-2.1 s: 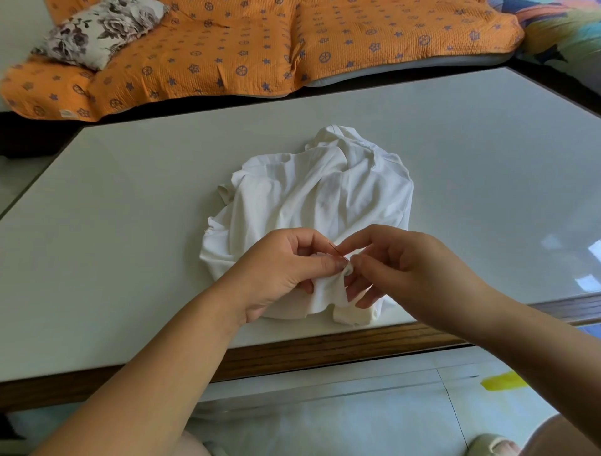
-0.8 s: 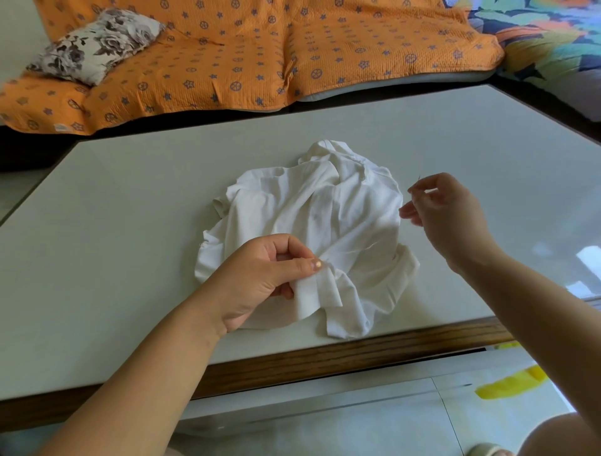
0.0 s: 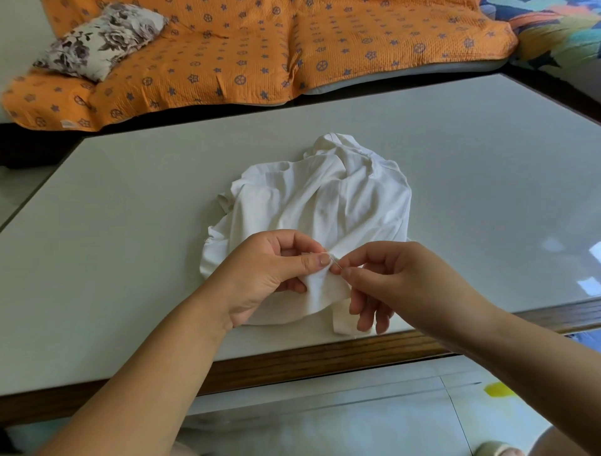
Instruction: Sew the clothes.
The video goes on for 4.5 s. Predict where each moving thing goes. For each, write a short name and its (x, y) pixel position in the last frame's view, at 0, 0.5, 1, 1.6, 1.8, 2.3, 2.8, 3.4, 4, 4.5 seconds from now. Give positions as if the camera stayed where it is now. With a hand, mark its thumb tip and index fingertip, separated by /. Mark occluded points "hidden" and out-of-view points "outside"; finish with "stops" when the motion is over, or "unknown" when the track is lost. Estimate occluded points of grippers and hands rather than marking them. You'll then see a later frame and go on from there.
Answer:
sewing needle with thread: (333, 264) (332, 264) (338, 252) (341, 247) (338, 250) (405, 178) (410, 176) (352, 238) (335, 263) (333, 266)
left hand: (328, 262)/(326, 257) (327, 262)/(323, 256) (334, 264)/(328, 260) (336, 261)/(345, 253) (338, 263)/(345, 258) (337, 276)/(345, 270) (332, 278)/(341, 276) (324, 265)/(330, 262) (323, 264)/(329, 259) (324, 261)/(327, 256)
right hand: (343, 270)/(335, 277) (350, 272)/(334, 275) (343, 258)/(340, 269) (343, 252)/(339, 248) (344, 247)/(340, 252) (407, 178)/(405, 180) (417, 177)/(409, 180) (352, 248)/(348, 255) (350, 267)/(336, 267) (350, 269)/(336, 271)

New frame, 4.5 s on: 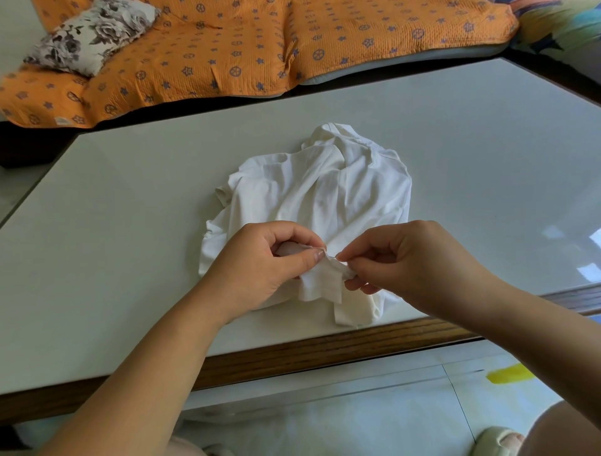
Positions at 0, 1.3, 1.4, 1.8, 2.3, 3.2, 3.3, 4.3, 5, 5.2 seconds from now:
sewing needle with thread: (333, 258) (331, 263) (331, 264) (336, 254) (329, 248) (383, 190) (391, 186) (402, 174) (344, 235) (348, 229)
left hand: (324, 252)/(327, 247) (325, 261)/(331, 255) (327, 261)/(332, 257) (329, 263)/(335, 259) (332, 263)/(334, 257) (328, 258)/(328, 253) (326, 256)/(326, 251) (316, 256)/(317, 252) (323, 255)/(326, 248) (321, 254)/(324, 249)
right hand: (351, 260)/(337, 263) (350, 267)/(334, 269) (347, 265)/(335, 269) (342, 261)/(338, 265) (341, 265)/(333, 255) (387, 193)/(383, 195) (395, 188)/(392, 189) (403, 179)/(397, 183) (344, 247)/(344, 250) (352, 235)/(353, 242)

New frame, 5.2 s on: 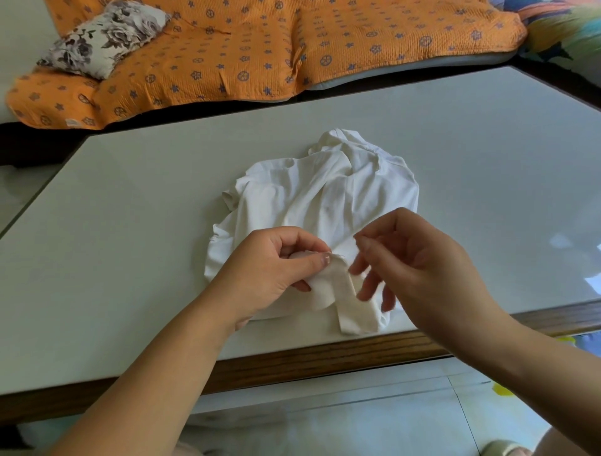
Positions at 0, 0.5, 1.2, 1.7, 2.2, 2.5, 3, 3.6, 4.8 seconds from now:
sewing needle with thread: (356, 237) (338, 261) (338, 262) (343, 256) (338, 250) (365, 231) (418, 171) (434, 162) (341, 269)
left hand: (327, 261)/(331, 256) (327, 258)/(329, 255) (330, 260)/(332, 257) (341, 263)/(344, 255) (344, 271)/(351, 267) (346, 268)/(352, 264) (339, 270)/(349, 266) (337, 274)/(345, 274) (326, 263)/(334, 262)
right hand: (360, 242)/(361, 250) (347, 271)/(340, 282) (345, 270)/(341, 281) (348, 262)/(348, 274) (347, 255)/(343, 262) (375, 210)/(372, 221) (416, 175)/(417, 174) (432, 175)/(429, 174) (359, 276)/(348, 277)

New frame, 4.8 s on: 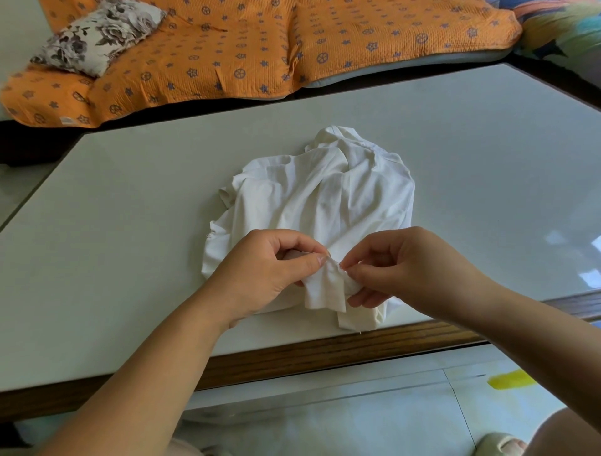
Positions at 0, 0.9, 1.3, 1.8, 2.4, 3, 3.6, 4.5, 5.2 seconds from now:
sewing needle with thread: (337, 264) (337, 268) (339, 263) (328, 261) (331, 263) (416, 168) (431, 156) (339, 231) (359, 233)
left hand: (322, 258)/(330, 257) (322, 260)/(330, 259) (329, 268)/(338, 266) (337, 274)/(333, 268) (343, 272)/(339, 268) (339, 264)/(345, 266) (334, 274)/(339, 277) (334, 250)/(338, 254) (341, 265)/(344, 263)
right hand: (355, 271)/(344, 272) (354, 277)/(343, 277) (347, 270)/(341, 276) (345, 264)/(338, 263) (335, 261)/(333, 266) (411, 173)/(404, 173) (436, 158)/(429, 162) (330, 259)/(333, 260) (361, 254)/(358, 268)

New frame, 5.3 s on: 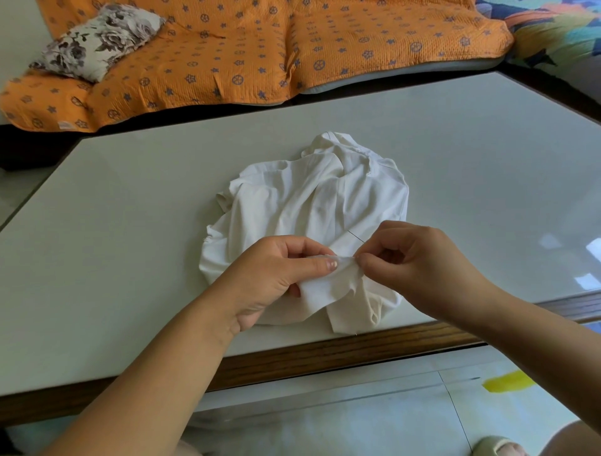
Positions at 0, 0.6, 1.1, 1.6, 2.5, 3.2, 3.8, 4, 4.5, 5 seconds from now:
sewing needle with thread: (356, 237) (354, 238) (356, 235) (362, 232) (355, 238) (356, 236) (354, 237) (381, 226) (346, 263) (345, 259)
left hand: (337, 266)/(339, 264) (329, 268)/(331, 265) (331, 278)/(329, 261) (313, 272)/(314, 267) (324, 279)/(326, 250) (341, 268)/(342, 268) (336, 260)/(341, 259) (335, 258)/(339, 260) (332, 262)/(338, 262) (328, 258)/(335, 260)
right hand: (358, 257)/(358, 273) (357, 254)/(364, 268) (359, 254)/(367, 267) (364, 248)/(373, 262) (356, 257)/(365, 268) (357, 258)/(365, 267) (358, 251)/(358, 261) (387, 230)/(364, 232) (370, 279)/(355, 276) (374, 273)/(354, 270)

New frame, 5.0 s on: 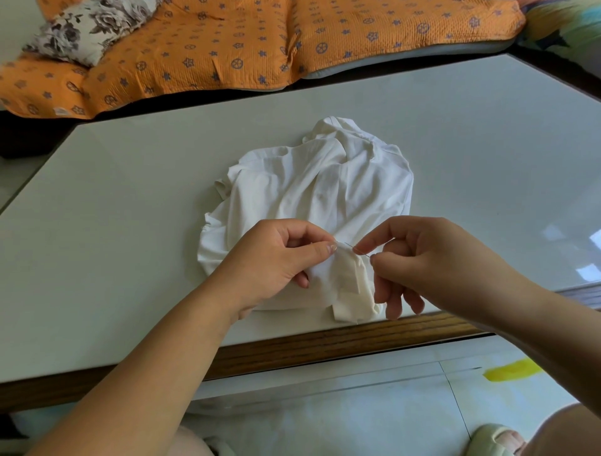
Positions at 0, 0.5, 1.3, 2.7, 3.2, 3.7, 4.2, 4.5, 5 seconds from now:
sewing needle with thread: (347, 247) (343, 250) (342, 247) (381, 175) (426, 135) (347, 211) (342, 246) (326, 240) (320, 243)
left hand: (330, 247)/(337, 248) (331, 247)/(337, 248) (335, 248)/(337, 245) (341, 256)/(348, 251) (335, 261)/(346, 259) (326, 247)/(330, 248) (305, 233)/(310, 233) (308, 237)/(315, 241) (308, 239)/(317, 240)
right hand: (378, 262)/(356, 259) (370, 265)/(349, 260) (361, 263)/(346, 257) (384, 178)/(381, 185) (417, 146)/(412, 145) (344, 211)/(343, 227) (347, 237)/(348, 250) (332, 241)/(334, 251) (326, 245)/(330, 258)

